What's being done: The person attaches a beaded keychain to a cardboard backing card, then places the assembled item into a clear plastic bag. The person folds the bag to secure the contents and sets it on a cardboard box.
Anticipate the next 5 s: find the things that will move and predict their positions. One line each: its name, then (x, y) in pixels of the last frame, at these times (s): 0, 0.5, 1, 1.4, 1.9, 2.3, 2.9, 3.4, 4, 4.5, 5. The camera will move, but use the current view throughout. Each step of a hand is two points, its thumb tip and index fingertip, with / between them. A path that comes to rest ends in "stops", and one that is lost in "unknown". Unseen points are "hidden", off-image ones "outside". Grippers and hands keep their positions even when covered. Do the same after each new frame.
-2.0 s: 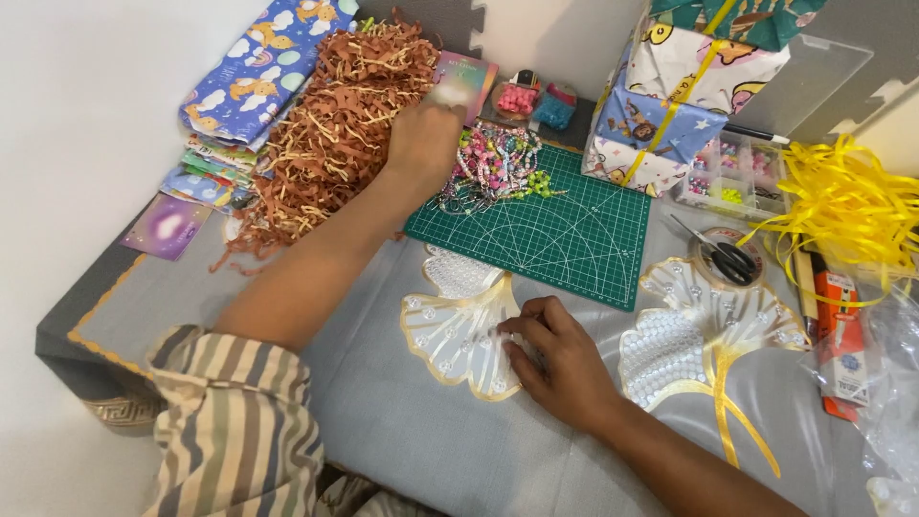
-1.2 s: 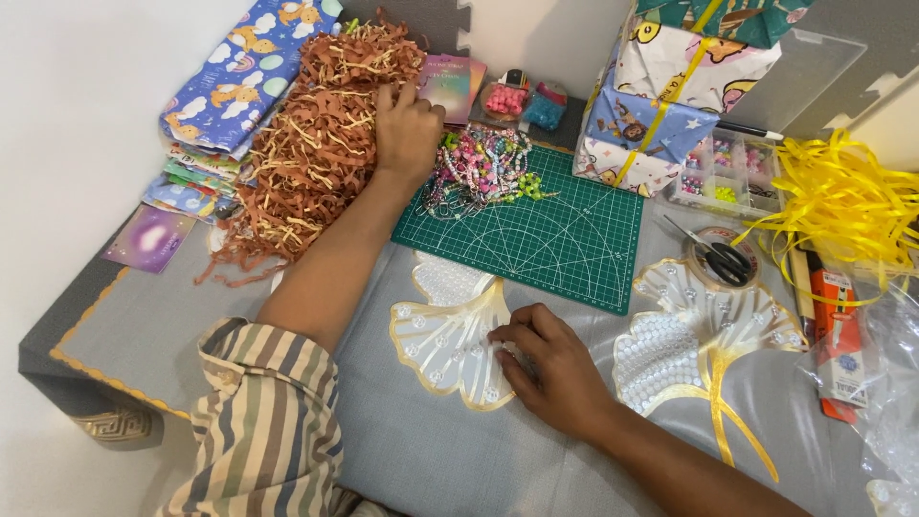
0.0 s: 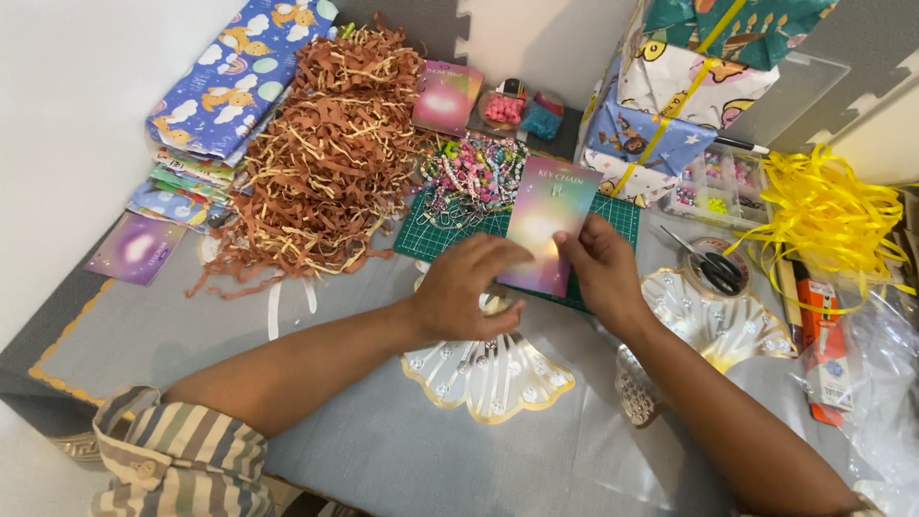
pastel keychain backing card: (547, 227) (518, 259) (506, 302) (515, 302) (511, 310) (516, 299) (472, 271) (484, 315) (481, 272) (482, 283) (493, 296)
beaded keychain: hidden hidden hidden hidden hidden hidden hidden hidden hidden (526, 201) (567, 168)
left hand: (521, 301)/(532, 258) (495, 243)/(499, 242) (507, 260)/(506, 265) (509, 275)/(511, 270) (507, 279)/(505, 280) (501, 266)/(500, 265) (462, 240)/(462, 235) (481, 279)/(485, 283) (467, 245)/(467, 223) (470, 254)/(467, 222) (482, 276)/(483, 233)
right hand: (563, 233)/(562, 231) (531, 264)/(534, 249) (521, 274)/(530, 275) (520, 265)/(522, 268) (517, 272)/(514, 266) (523, 261)/(522, 264) (544, 246)/(539, 248) (533, 212)/(526, 204) (513, 200)/(520, 203) (508, 199)/(516, 199) (589, 132)/(598, 138)

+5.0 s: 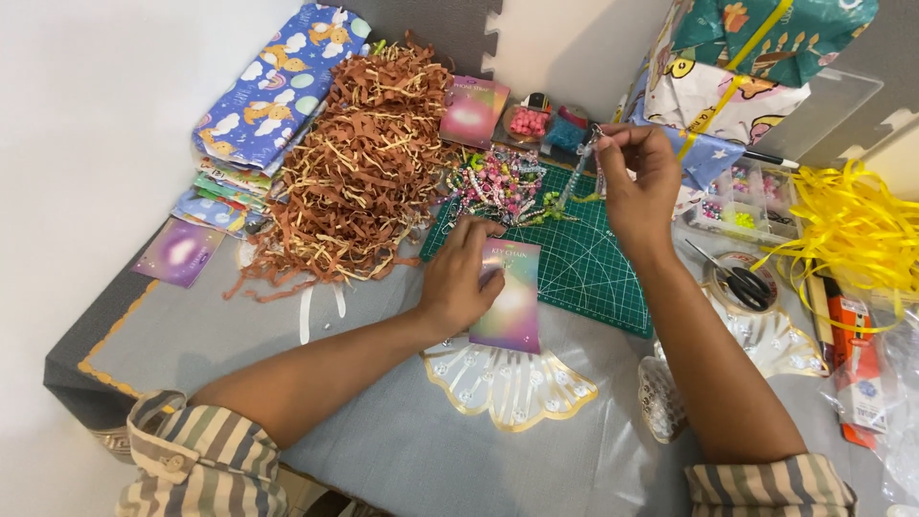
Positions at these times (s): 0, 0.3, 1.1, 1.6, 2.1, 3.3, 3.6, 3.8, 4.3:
pastel keychain backing card: (508, 296) (513, 300) (494, 327) (493, 319) (488, 319) (489, 319) (488, 316) (488, 316) (498, 309)
beaded keychain: (582, 172) (562, 235) (524, 304) (520, 304) (527, 310) (526, 316) (519, 321) (519, 322) (531, 307)
left hand: (498, 276)/(500, 234) (510, 255)/(519, 238) (510, 271)/(511, 255) (505, 271)/(486, 233) (511, 272)/(489, 233) (509, 269)/(520, 259) (510, 280)/(512, 288) (509, 278)/(512, 285) (495, 271)/(506, 237)
right hand: (602, 138)/(612, 143) (578, 206)/(586, 204) (510, 296)/(514, 263) (512, 300)/(515, 273) (516, 302)/(523, 272) (515, 304)/(525, 279) (509, 315)/(517, 291) (510, 312)/(520, 291) (527, 297)/(536, 274)

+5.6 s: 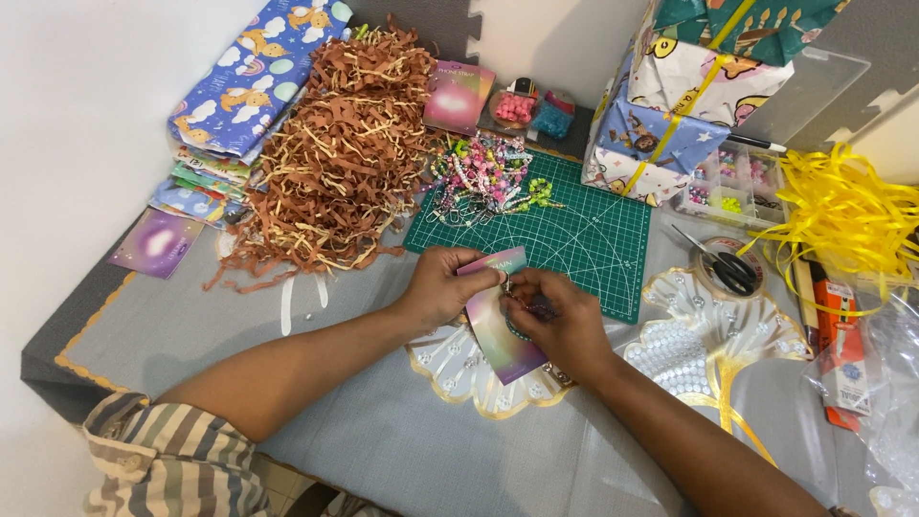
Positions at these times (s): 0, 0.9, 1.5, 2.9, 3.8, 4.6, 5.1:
pastel keychain backing card: (503, 316) (500, 318) (507, 314) (501, 307) (478, 270) (537, 252) (545, 270)
beaded keychain: (517, 313) (515, 318) (518, 311) (512, 310) (500, 281) (543, 276) (561, 296)
left hand: (505, 281)/(502, 278) (492, 276)/(488, 278) (497, 272)/(491, 281) (494, 262)/(494, 271) (473, 242)/(468, 238) (541, 234)/(526, 221) (554, 252)/(534, 195)
right hand: (504, 304)/(510, 282) (507, 300)/(512, 282) (509, 295)/(518, 278) (507, 302)/(510, 279) (503, 300)/(523, 282) (562, 280)/(579, 267) (742, 307)/(750, 302)

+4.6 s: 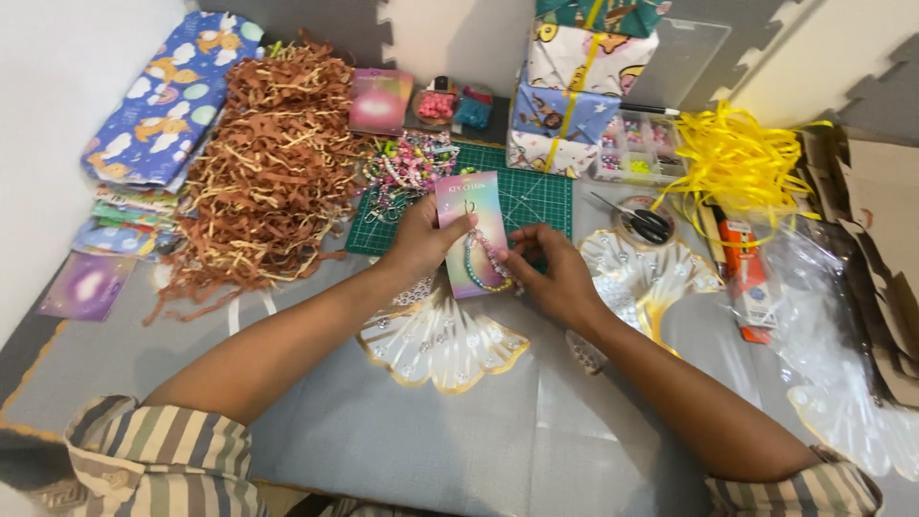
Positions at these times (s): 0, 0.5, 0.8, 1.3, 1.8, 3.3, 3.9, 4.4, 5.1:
pastel keychain backing card: (475, 236) (483, 250) (495, 264) (514, 255) (510, 250) (508, 252) (502, 250) (516, 263) (538, 254)
beaded keychain: (484, 257) (501, 272) (513, 282) (525, 273) (515, 268) (510, 273) (507, 272) (521, 283) (537, 266)
left hand: (475, 218)/(461, 209) (488, 233)/(460, 182) (520, 274)/(504, 252) (508, 253)/(529, 219) (496, 267)/(498, 244) (488, 255)/(486, 230) (488, 253)/(476, 202) (501, 235)/(506, 235) (517, 274)/(515, 232)
right hand: (500, 257)/(514, 243) (660, 255)/(666, 250) (678, 239)/(684, 235) (646, 246)/(648, 234) (532, 283)/(540, 277) (540, 283)/(534, 260) (537, 281)/(530, 260) (539, 274)/(541, 261) (560, 264)/(564, 282)

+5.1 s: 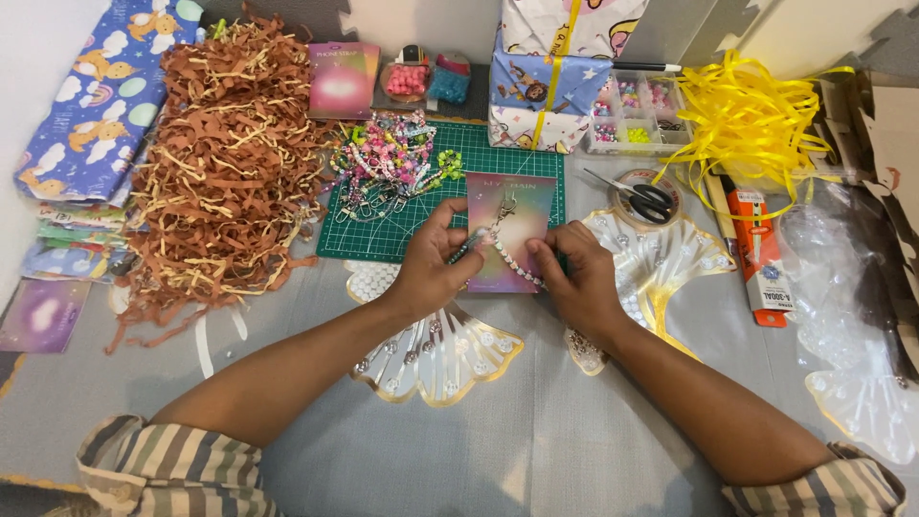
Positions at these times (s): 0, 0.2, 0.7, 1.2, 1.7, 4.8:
pastel keychain backing card: (508, 233) (509, 232) (457, 181) (512, 246) (549, 202) (468, 198)
beaded keychain: (507, 247) (505, 247) (457, 219) (496, 270) (527, 235) (466, 230)
left hand: (487, 256)/(483, 211) (483, 235)/(496, 230) (438, 201)/(448, 208) (496, 243)/(499, 238) (494, 251)/(492, 268) (449, 209)/(446, 184)
right hand: (533, 242)/(539, 260) (535, 242)/(536, 260) (521, 255)/(515, 265) (514, 255)/(526, 275) (551, 228)/(554, 249) unknown

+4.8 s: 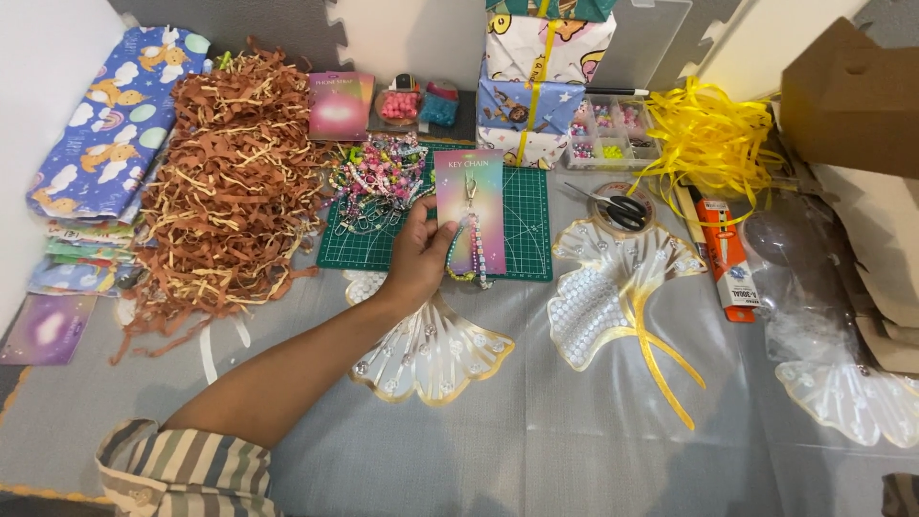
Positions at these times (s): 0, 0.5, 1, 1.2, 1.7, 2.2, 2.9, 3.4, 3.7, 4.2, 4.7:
pastel keychain backing card: (470, 213) (467, 210) (361, 102) (324, 81) (367, 102) (453, 227) (554, 127) (536, 167) (540, 176) (493, 235) (488, 238)
beaded keychain: (468, 241) (468, 238) (387, 143) (333, 128) (366, 150) (439, 261) (543, 166) (524, 200) (514, 197) (481, 263) (479, 265)
flat unfolded cardboard box: hidden hidden (668, 210) (589, 210) (517, 379) (529, 370) (529, 387) (494, 349) (489, 335) stops
left hand: (452, 223)/(448, 200) (452, 221)/(447, 199) (355, 128)/(342, 117) (311, 103)/(291, 83) (351, 125)/(336, 106) (430, 240)/(428, 218) (442, 285)/(431, 251) (433, 254)/(438, 238) (432, 234)/(444, 212) (469, 251)/(454, 217) (473, 255)/(459, 225)

